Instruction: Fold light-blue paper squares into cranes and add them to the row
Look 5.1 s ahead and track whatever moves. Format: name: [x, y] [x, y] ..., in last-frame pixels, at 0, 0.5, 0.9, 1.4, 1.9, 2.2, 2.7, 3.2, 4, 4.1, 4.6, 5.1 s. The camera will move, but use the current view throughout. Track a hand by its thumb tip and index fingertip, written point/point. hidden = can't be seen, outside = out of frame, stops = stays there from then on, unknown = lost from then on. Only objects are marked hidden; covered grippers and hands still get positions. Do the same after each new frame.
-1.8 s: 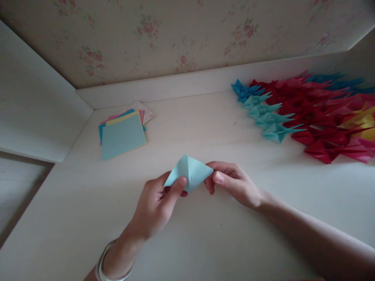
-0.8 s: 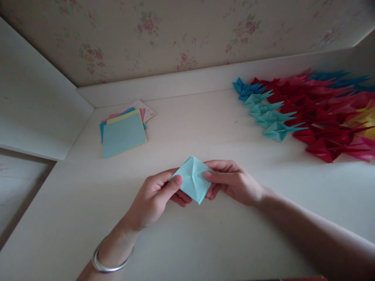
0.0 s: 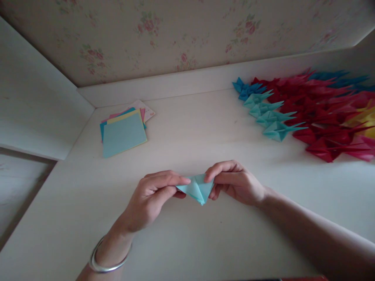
light-blue origami crane: [198, 190] [197, 187] [196, 187] [200, 191] [199, 188] [193, 183] [191, 182] [189, 171] [193, 170] [195, 174] [196, 173] [194, 177]
left hand: [177, 185]/[191, 184] [185, 183]/[194, 176] [186, 186]/[195, 178] [188, 185]/[193, 185] [195, 190]/[195, 186] [190, 180]/[190, 182] [192, 181]/[192, 183] [197, 181]/[192, 170] [186, 171]/[188, 173] [186, 172]/[189, 173] [194, 185]/[196, 169] [200, 190]/[202, 169]
right hand: [211, 178]/[206, 181] [201, 179]/[195, 168] [195, 189]/[191, 182] [199, 186]/[204, 200] [197, 186]/[199, 197] [199, 176]/[195, 183] [200, 171]/[198, 182] [203, 167]/[199, 171] [198, 180]/[195, 187] [198, 181]/[194, 189] [195, 183]/[189, 180] [196, 183]/[192, 182]

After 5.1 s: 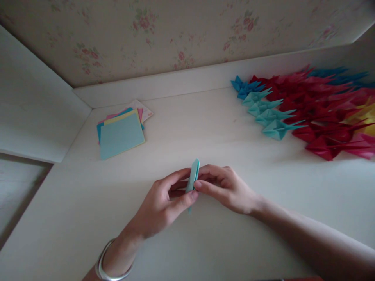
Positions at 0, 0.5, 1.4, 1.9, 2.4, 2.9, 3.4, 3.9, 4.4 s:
light-blue origami crane: [193, 179] [194, 176] [202, 181] [199, 189] [203, 191] [202, 192] [191, 182] [194, 182] [192, 178]
left hand: [199, 192]/[201, 170] [194, 185]/[196, 169] [189, 183]/[196, 175] [191, 178]/[195, 177] [195, 182]/[199, 177] [195, 182]/[196, 179] [185, 174]/[184, 169] [190, 178]/[188, 168] [187, 175]/[189, 166]
right hand: [195, 185]/[190, 184] [197, 183]/[192, 186] [205, 182]/[197, 178] [200, 185]/[197, 183] [202, 184]/[199, 184] [204, 181]/[198, 177] [200, 176]/[197, 174] [201, 176]/[198, 179] [196, 178]/[195, 173]

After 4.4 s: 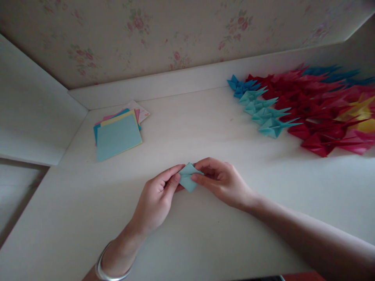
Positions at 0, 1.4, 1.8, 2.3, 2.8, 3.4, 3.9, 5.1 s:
light-blue origami crane: [189, 177] [191, 181] [190, 183] [186, 185] [187, 169] [191, 165] [191, 168] [188, 172]
left hand: [183, 175]/[186, 166] [183, 174]/[185, 176] [182, 177]/[185, 180] [182, 172]/[183, 176] [186, 182]/[188, 170] [186, 185]/[187, 169] [182, 183]/[186, 167] [178, 180]/[186, 170]
right hand: [193, 177]/[192, 173] [189, 186]/[186, 171] [184, 198]/[184, 172] [188, 181]/[188, 185] [196, 173]/[198, 175] [197, 174]/[196, 169] [197, 183]/[198, 157] [196, 181]/[188, 162]

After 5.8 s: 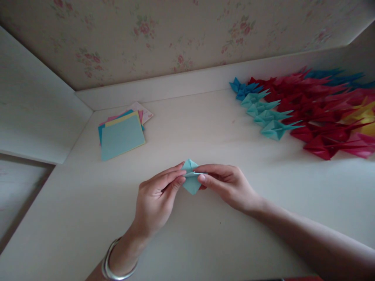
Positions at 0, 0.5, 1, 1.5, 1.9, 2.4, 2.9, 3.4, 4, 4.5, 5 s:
light-blue origami crane: [192, 176] [192, 178] [193, 180] [197, 180] [197, 183] [192, 181] [193, 186] [198, 188] [193, 179] [192, 180] [196, 194]
left hand: [183, 178]/[188, 173] [183, 176]/[184, 168] [185, 179]/[187, 168] [183, 182]/[191, 172] [182, 186]/[196, 177] [189, 182]/[199, 187] [183, 184]/[190, 176] [189, 191]/[193, 182] [178, 177]/[179, 176] [190, 180]/[193, 175] [190, 186]/[193, 191]
right hand: [198, 180]/[191, 175] [196, 176]/[192, 175] [197, 174]/[194, 180] [200, 169]/[194, 167] [199, 170]/[193, 175] [198, 178]/[193, 185] [203, 179]/[198, 178] [208, 178]/[204, 178] [200, 195]/[195, 184] [196, 181]/[199, 192] [196, 185]/[200, 199]

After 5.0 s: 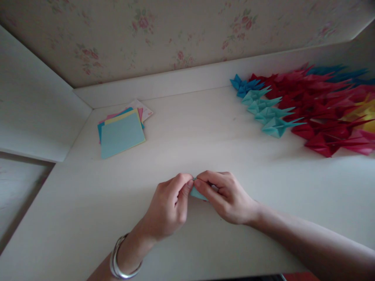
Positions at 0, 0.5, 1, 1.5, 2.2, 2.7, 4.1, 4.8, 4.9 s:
light-blue origami crane: [197, 191] [192, 179] [191, 184] [190, 169] [197, 177] [194, 170] [194, 169] [233, 157] [251, 151]
left hand: [191, 183]/[194, 188] [188, 175]/[192, 178] [186, 175]/[189, 182] [179, 172]/[180, 164] [189, 180]/[195, 180] [180, 170]/[185, 174] [182, 170]/[186, 174] [189, 180]/[191, 175] [189, 179]/[192, 175]
right hand: [197, 182]/[201, 196] [194, 177]/[194, 183] [192, 185]/[189, 194] [196, 177]/[188, 170] [200, 180]/[193, 178] [201, 169]/[197, 173] [209, 165]/[207, 169] [259, 156]/[250, 159] [278, 150]/[269, 151]

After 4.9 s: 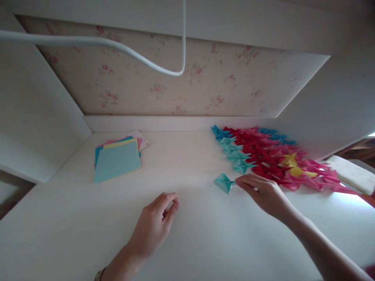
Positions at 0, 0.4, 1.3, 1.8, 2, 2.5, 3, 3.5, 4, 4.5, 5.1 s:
light-blue origami crane: [224, 183] [250, 179] stops
light-blue paper square: [118, 161] [118, 161] [118, 161] [121, 157] [120, 161] [119, 160] [137, 174] [182, 189] [185, 188] [188, 179] [186, 203]
left hand: [178, 204]/[181, 201] [178, 204]/[181, 198] [164, 194]/[169, 194] [119, 176]/[121, 163] [116, 175]/[120, 167] [113, 176]/[118, 169] [140, 178]/[142, 181] [162, 180]/[157, 168] [171, 193]/[170, 184] [173, 192]/[177, 197] [178, 193]/[183, 188]
right hand: [240, 184]/[235, 184] [266, 178]/[258, 178] [228, 208]/[223, 208] [226, 201]/[222, 207] [229, 197]/[226, 204] [228, 197]/[226, 204] [225, 201]/[220, 191] [211, 191]/[202, 185] [208, 195]/[202, 187] [211, 188]/[205, 198] [199, 193]/[200, 199]

